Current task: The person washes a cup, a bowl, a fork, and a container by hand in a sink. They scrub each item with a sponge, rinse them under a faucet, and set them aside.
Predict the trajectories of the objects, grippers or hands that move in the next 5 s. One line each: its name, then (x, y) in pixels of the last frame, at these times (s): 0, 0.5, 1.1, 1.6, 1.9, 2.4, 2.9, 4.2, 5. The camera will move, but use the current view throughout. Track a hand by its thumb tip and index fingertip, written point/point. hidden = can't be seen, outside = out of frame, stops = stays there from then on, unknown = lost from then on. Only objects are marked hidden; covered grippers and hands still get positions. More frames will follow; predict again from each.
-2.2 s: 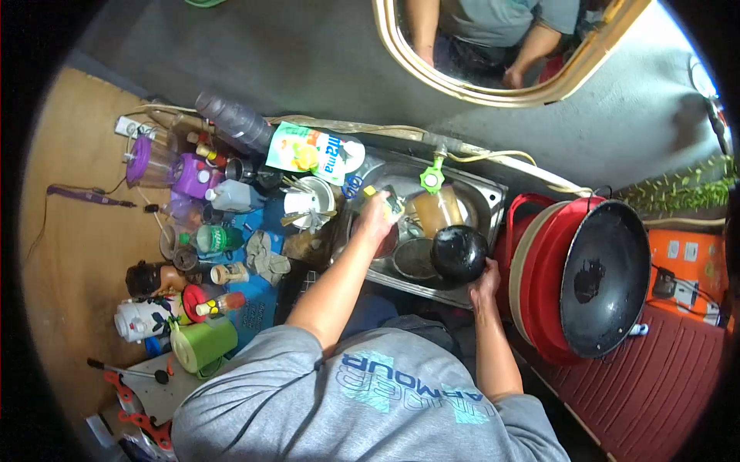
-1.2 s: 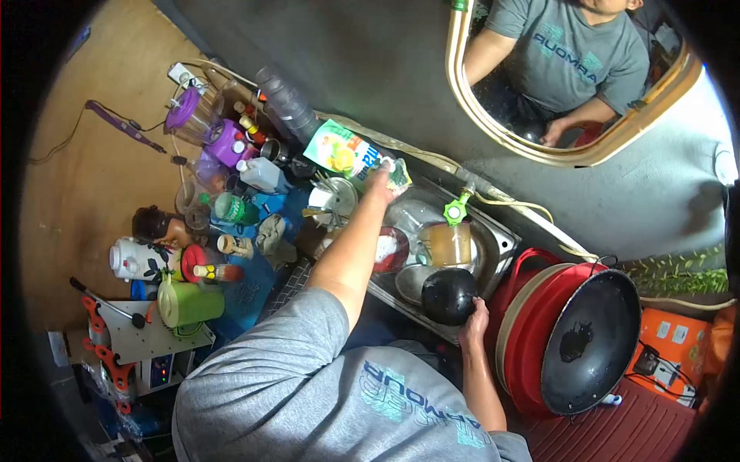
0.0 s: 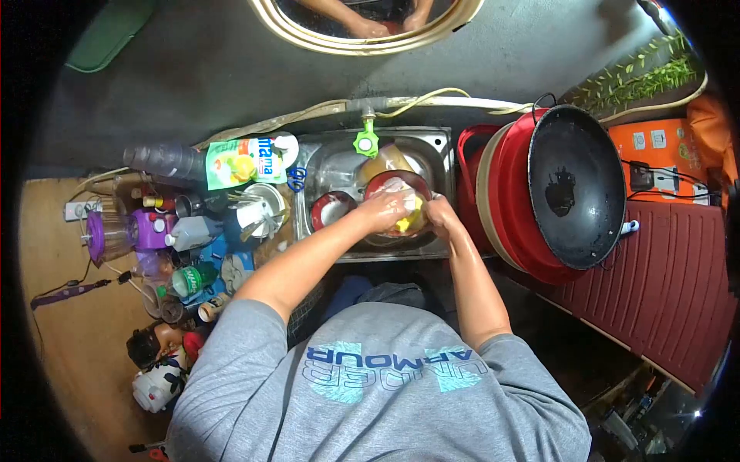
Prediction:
yellow-green sponge: (408, 215) (406, 193) (415, 216) (405, 187) (398, 174) (410, 200) (398, 200) (392, 205) (341, 187)
black bowl with red inside: (397, 201) (401, 195) (406, 196) (402, 197) (404, 181) (397, 183) (391, 183) (389, 190) (366, 207)
left hand: (401, 210)/(405, 200) (408, 194)/(408, 191) (414, 227)/(411, 219) (399, 197)/(401, 190) (407, 184)/(405, 176) (411, 207)/(411, 202) (403, 214)/(398, 208) (390, 216)/(390, 208) (352, 174)/(348, 181)
right hand: (421, 206)/(412, 197) (423, 202)/(421, 187) (425, 185)/(422, 188) (426, 188)/(415, 176) (428, 181)/(423, 163) (422, 175)/(422, 165) (411, 185)/(413, 167) (406, 187)/(404, 174) (383, 181)/(379, 189)

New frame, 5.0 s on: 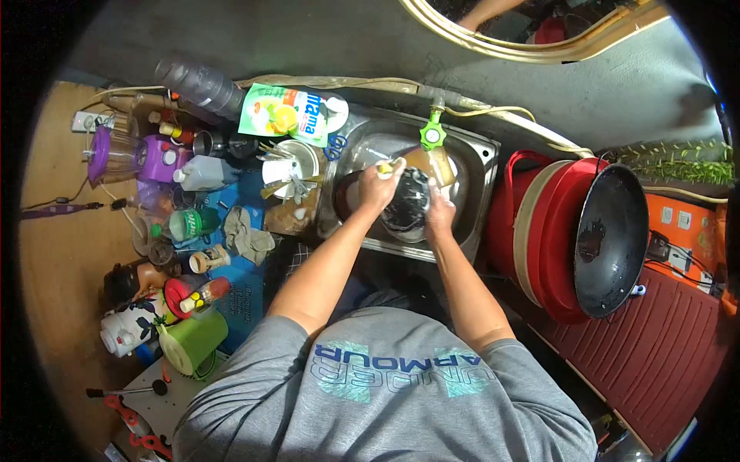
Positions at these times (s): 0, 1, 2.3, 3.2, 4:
yellow-green sponge: (387, 170) (354, 207) (301, 167) (296, 158) (387, 195)
black bowl with red inside: (406, 199) (391, 198) (359, 194) stops
clear glass cup: hidden (439, 212) (439, 212) (446, 213) (412, 200)
left hand: (404, 161)/(396, 166) (371, 213)/(373, 205) (292, 170)/(293, 163) (292, 164)/(290, 154) (401, 194)/(404, 189)
right hand: (432, 177)/(424, 184) (409, 184)/(395, 180) (439, 206)/(437, 210) (434, 224)/(436, 226) (405, 184)/(393, 182)

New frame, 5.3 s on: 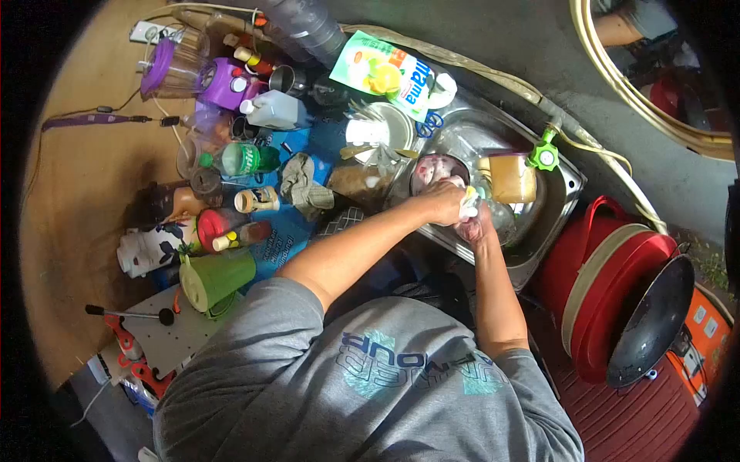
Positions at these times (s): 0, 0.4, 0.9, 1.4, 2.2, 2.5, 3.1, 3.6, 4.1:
yellow-green sponge: (468, 201) (461, 202) (410, 151) (391, 129) (387, 138) stops
clear glass cup: (478, 203) (475, 208) (443, 184) stops
translucent yellow plastic container: (511, 178) (511, 178) (511, 178) (511, 179) (516, 200) (501, 211) (522, 238) (522, 240) (526, 229)
round purple lid: hidden hidden hidden (506, 152) (529, 179) (523, 187) (523, 224) (522, 220) (532, 203)
left hand: (465, 204)/(463, 201) (467, 212)/(469, 204) (421, 160)/(407, 155) (381, 138)/(379, 135) (525, 195)/(518, 174) (533, 209)/(517, 164) (520, 260)/(554, 200) (529, 248)/(556, 189) (544, 217)/(543, 200)
right hand: (473, 186)/(462, 185) (472, 186)/(465, 191) (446, 183)/(460, 177) (503, 189)/(517, 183) (511, 211)/(543, 191) (504, 223)/(537, 209) (562, 239)/(534, 226) (561, 238)/(544, 220) (560, 249)/(563, 225)

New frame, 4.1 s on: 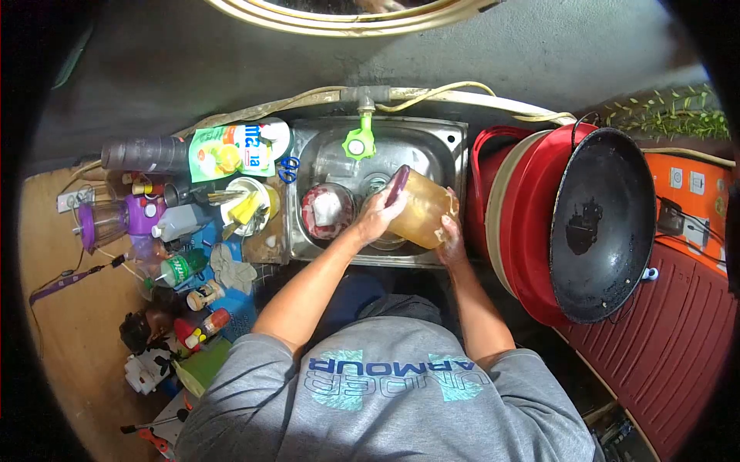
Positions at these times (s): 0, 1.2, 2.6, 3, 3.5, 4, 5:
yellow-green sponge: (244, 207) (250, 201) (294, 136) (295, 135) (296, 135) (330, 201) (422, 213)
translucent yellow plastic container: (422, 209) (414, 210) (435, 217) (425, 222) (417, 220) (409, 227) (399, 226)
round purple lid: (397, 187) (356, 158) stops
left hand: (405, 196)/(404, 178) (244, 212)/(244, 209) (268, 122)/(274, 130) (271, 128)/(268, 135) (271, 128)/(269, 135) (328, 196)/(303, 183) (416, 229)/(423, 222)
right hand: (446, 214)/(446, 187) (441, 213)/(443, 196) (479, 223)/(440, 198) (466, 220)/(426, 204) (461, 220)/(424, 202) (458, 228)/(431, 213) (444, 208)/(421, 196)

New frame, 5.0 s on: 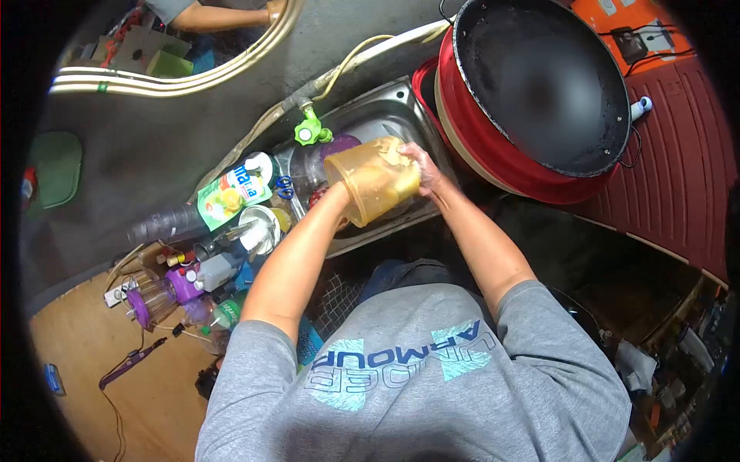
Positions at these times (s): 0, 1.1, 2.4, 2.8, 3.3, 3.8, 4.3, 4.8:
yellow-green sponge: (393, 162) (368, 164) (365, 174) (353, 164) (355, 158) (389, 164) (386, 140) hidden
translucent yellow plastic container: (373, 179) (386, 172) (381, 162) (374, 176) (368, 165) (367, 166) (365, 162) (373, 157)
left hand: (393, 177)/(400, 169) (383, 163)/(388, 148) (387, 175)/(387, 162) (362, 162)/(370, 148) (345, 143)/(362, 132) (380, 179)/(387, 165) (373, 148)/(387, 144) (400, 154)/(409, 146)
right hand: (401, 144)/(381, 147) (411, 139)/(387, 146) (411, 124)/(384, 132) (400, 138)/(379, 134) (392, 154)/(388, 121) (403, 126)/(374, 132) (398, 125)/(369, 130) (414, 123)/(380, 126)

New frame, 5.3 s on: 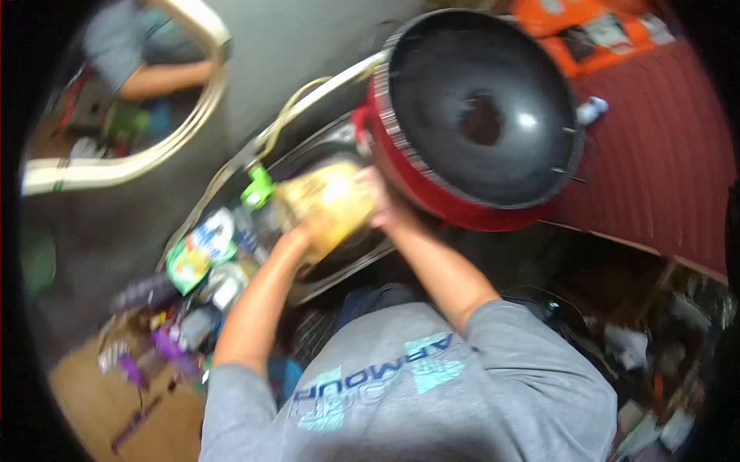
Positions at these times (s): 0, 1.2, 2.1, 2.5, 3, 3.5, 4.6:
yellow-green sponge: hidden (311, 224) (301, 257) (308, 268) (305, 255) hidden hidden
translucent yellow plastic container: (327, 206) (340, 213) (328, 223) (322, 235) (326, 224) (313, 219) (329, 207)
left hand: (330, 193)/(344, 186) (329, 232)/(323, 221) (330, 250)/(323, 238) (322, 259)/(318, 253) (307, 262)/(317, 251) (330, 204)/(343, 196) (326, 193)/(339, 185)
right hand: (361, 175)/(346, 174) (372, 186)/(340, 192) (361, 208)/(333, 205) (349, 199)/(315, 211) (360, 193)/(323, 198) (337, 188)/(308, 193) (348, 172)/(330, 177)

